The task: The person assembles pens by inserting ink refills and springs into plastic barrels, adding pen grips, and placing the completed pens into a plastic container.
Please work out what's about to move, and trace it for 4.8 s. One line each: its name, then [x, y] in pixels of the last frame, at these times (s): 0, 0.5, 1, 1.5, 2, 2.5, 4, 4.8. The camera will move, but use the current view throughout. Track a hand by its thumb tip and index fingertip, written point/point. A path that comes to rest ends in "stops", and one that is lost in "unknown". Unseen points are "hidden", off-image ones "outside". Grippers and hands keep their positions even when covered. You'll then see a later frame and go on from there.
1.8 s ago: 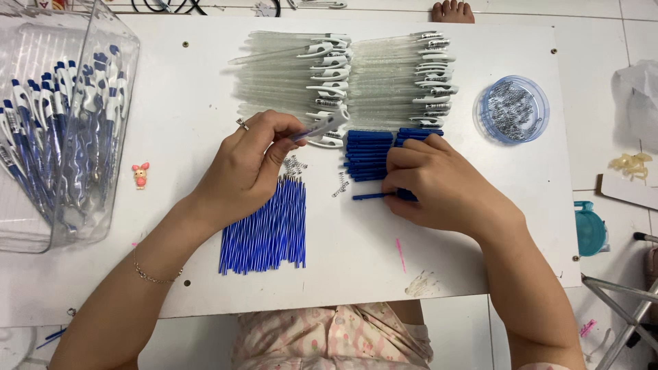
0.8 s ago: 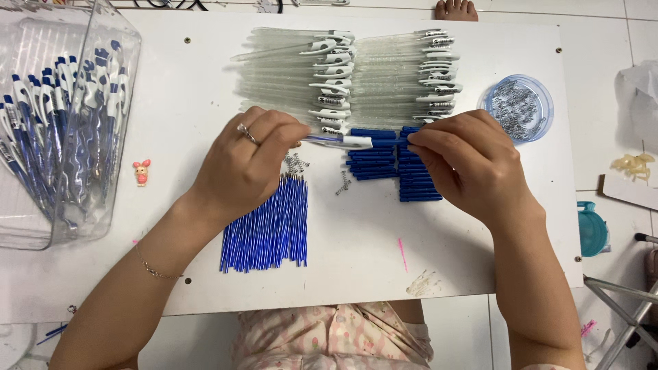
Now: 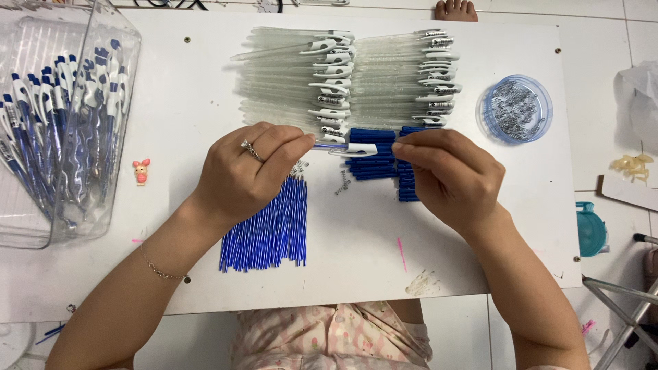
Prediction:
left hand: [300, 136]/[309, 142] [298, 139]/[308, 146] [293, 139]/[305, 149] [294, 146]/[300, 152] [289, 142]/[289, 161] [293, 139]/[298, 153] [226, 78]/[198, 78] [251, 147]/[220, 145]
right hand: [408, 142]/[394, 151] [414, 143]/[389, 153] [412, 147]/[388, 158] [405, 152]/[382, 159] [393, 160]/[384, 152] [408, 149]/[383, 154] [366, 169]/[367, 148] [334, 191]/[330, 186]

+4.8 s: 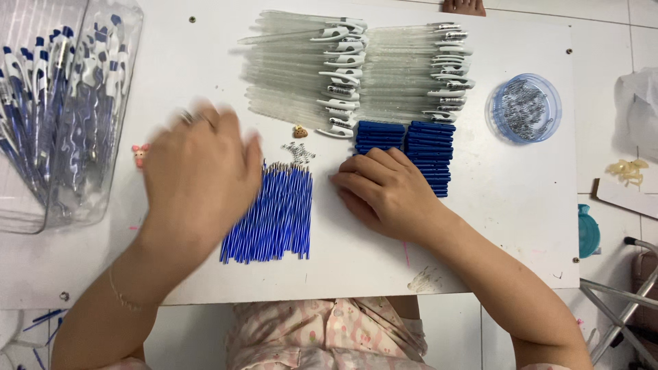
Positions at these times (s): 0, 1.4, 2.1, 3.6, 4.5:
blue striped ink refill: hidden [300, 150] [323, 185] [354, 168] [437, 110]
small metal spring: hidden [338, 171] [368, 167] hidden [395, 149]
left hand: [254, 138]/[222, 133] [294, 161]/[293, 161] [343, 189]/[342, 194] [315, 174]/[323, 172] [286, 113]/[266, 127]
right hand: [339, 185]/[334, 180] [341, 175]/[340, 163] [383, 164]/[387, 156] [388, 155]/[378, 163] [407, 140]/[415, 139]

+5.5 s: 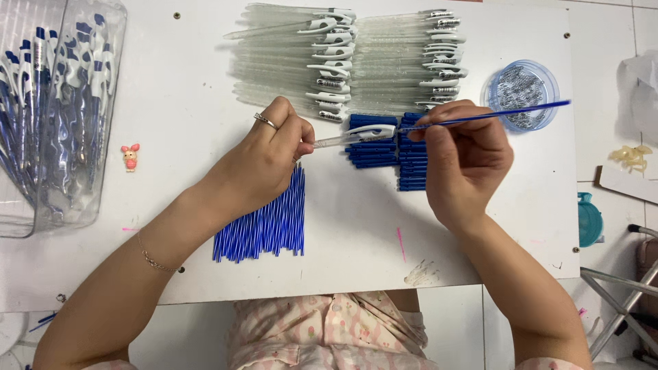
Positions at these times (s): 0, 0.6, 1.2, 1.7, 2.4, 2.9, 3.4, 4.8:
blue striped ink refill: [483, 116] [409, 39] [311, 82] [318, 95] [338, 122] [338, 132] [343, 144] hidden
clear pen barrel with white clip: [339, 141] [335, 93] [311, 82] [321, 94] [340, 122] [340, 132] [345, 143] hidden
dark blue pen plunger: hidden hidden [377, 173] [408, 129] [420, 111] [408, 128] [403, 144] hidden
left hand: [297, 138]/[304, 147] [295, 131]/[293, 127] [281, 127]/[249, 129] [283, 119]/[255, 133] [271, 135]/[264, 151] [263, 144]/[266, 160] [273, 148]/[271, 168] [234, 122]/[241, 109]
right hand: [436, 125]/[438, 124] [378, 161]/[380, 171] [378, 170]/[382, 176] [421, 131]/[417, 127] [467, 102]/[436, 117] [430, 121]/[420, 120] [412, 139]/[406, 133] [352, 174]/[348, 170]

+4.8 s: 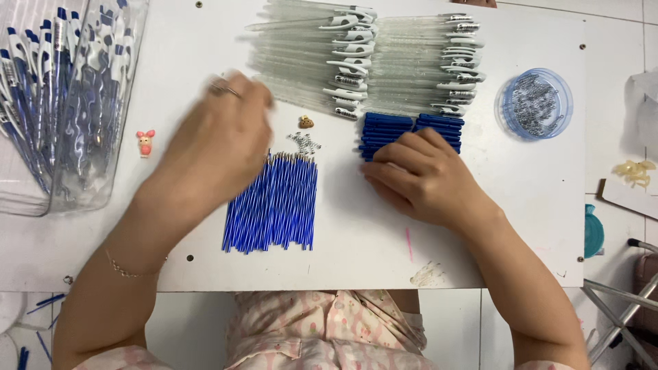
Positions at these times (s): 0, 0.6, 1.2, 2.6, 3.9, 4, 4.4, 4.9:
blue striped ink refill: hidden [331, 194] [370, 196] [374, 157] [403, 143] [406, 140] [412, 130] [408, 133]
blue striped ink refill: hidden [329, 201] hidden hidden [419, 132] [422, 129] stops
small metal spring: hidden hidden hidden [329, 137] [370, 124] [373, 124] [377, 118] hidden
clear pen barrel with white clip: [306, 104] [306, 104] [306, 104] [306, 104] [306, 109] [306, 109] [315, 101] [326, 111]
left hand: [254, 114]/[261, 101] [285, 137]/[288, 129] [273, 130]/[317, 123] [326, 135]/[303, 121] [254, 99]/[278, 100] [244, 107]/[269, 106] [249, 94]/[276, 95] [276, 98]/[292, 102]
right hand: [368, 172]/[364, 168] [334, 216]/[328, 205] [381, 203]/[376, 199] [402, 159]/[393, 162] [427, 137]/[450, 115] [429, 133]/[454, 110] [432, 121]/[460, 99] [425, 123]/[453, 103]

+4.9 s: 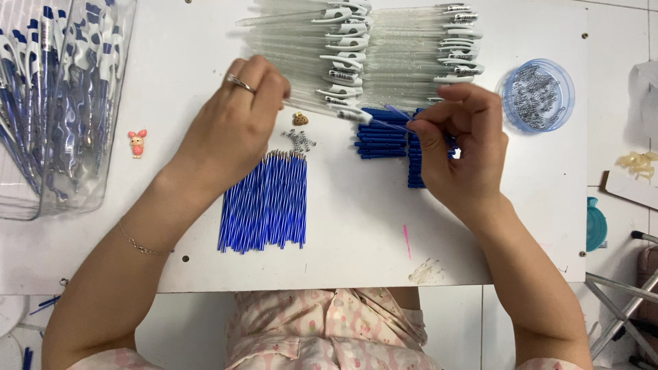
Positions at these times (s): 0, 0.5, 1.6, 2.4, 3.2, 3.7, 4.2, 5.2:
blue striped ink refill: [401, 129] [330, 26] [303, 86] [326, 109] [334, 126] [336, 130] [339, 128] hidden
blue striped ink refill: [417, 122] [409, 205] [346, 208] stops
clear pen barrel with white clip: [317, 108] [289, 57] [307, 87] [328, 110] [336, 126] [338, 130] [341, 129] hidden
dark blue pen plunger: hidden hidden [379, 153] [400, 128] [396, 141] [398, 143] [405, 145] hidden
left hand: [265, 96]/[281, 100] [247, 87]/[278, 67] [246, 92]/[284, 79] [278, 80]/[298, 90] [288, 98]/[311, 113] [300, 106]/[315, 118] [286, 97]/[312, 115] [44, 94]/[36, 84]
right hand: [419, 119]/[447, 97] [416, 171]/[396, 165] [380, 139]/[386, 147] [424, 131]/[416, 125] [396, 143]/[405, 138] [398, 142]/[406, 141] [404, 151]/[416, 147] [408, 129]/[412, 134]

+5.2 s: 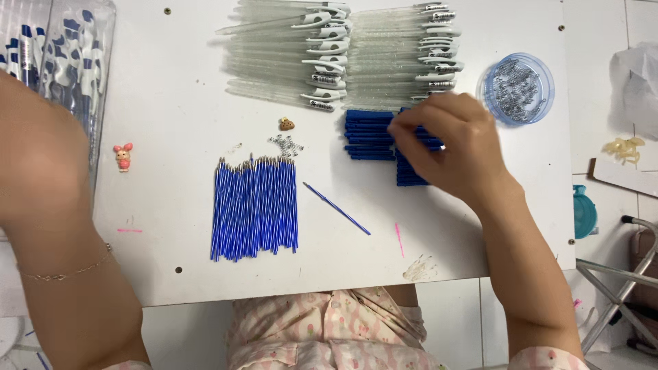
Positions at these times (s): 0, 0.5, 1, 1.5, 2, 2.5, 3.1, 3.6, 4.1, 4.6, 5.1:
blue striped ink refill: [337, 209] [346, 207] [353, 176] [352, 170] [353, 154] [353, 158] [354, 156] [354, 161] [361, 150] [367, 140] [386, 119]
small metal spring: hidden hidden hidden hidden [305, 140] [309, 145] [307, 141] [320, 153] [328, 143] [336, 135] [352, 115]
clear pen barrel with white clip: [281, 96] [281, 96] [281, 96] [281, 96] [281, 96] [281, 96] [281, 96] [281, 96] [281, 96] [285, 106] [290, 107]
left hand: [27, 109]/[18, 100] [259, 131]/[274, 136] [241, 114]/[257, 128] [244, 116]/[275, 126] [287, 127]/[297, 132] [292, 129]/[300, 138] [286, 125]/[299, 133] [311, 142]/[314, 145] [246, 105]/[265, 108] [253, 98]/[261, 105] [241, 102]/[275, 102]
right hand: [390, 126]/[394, 131] [356, 208]/[359, 210] [363, 179]/[362, 176] [366, 170]/[354, 161] [367, 160]/[360, 152] [366, 162]/[359, 155] [368, 160]/[362, 153] [363, 164]/[355, 156] [372, 151]/[366, 146] [380, 141]/[372, 137] [405, 112]/[391, 115]

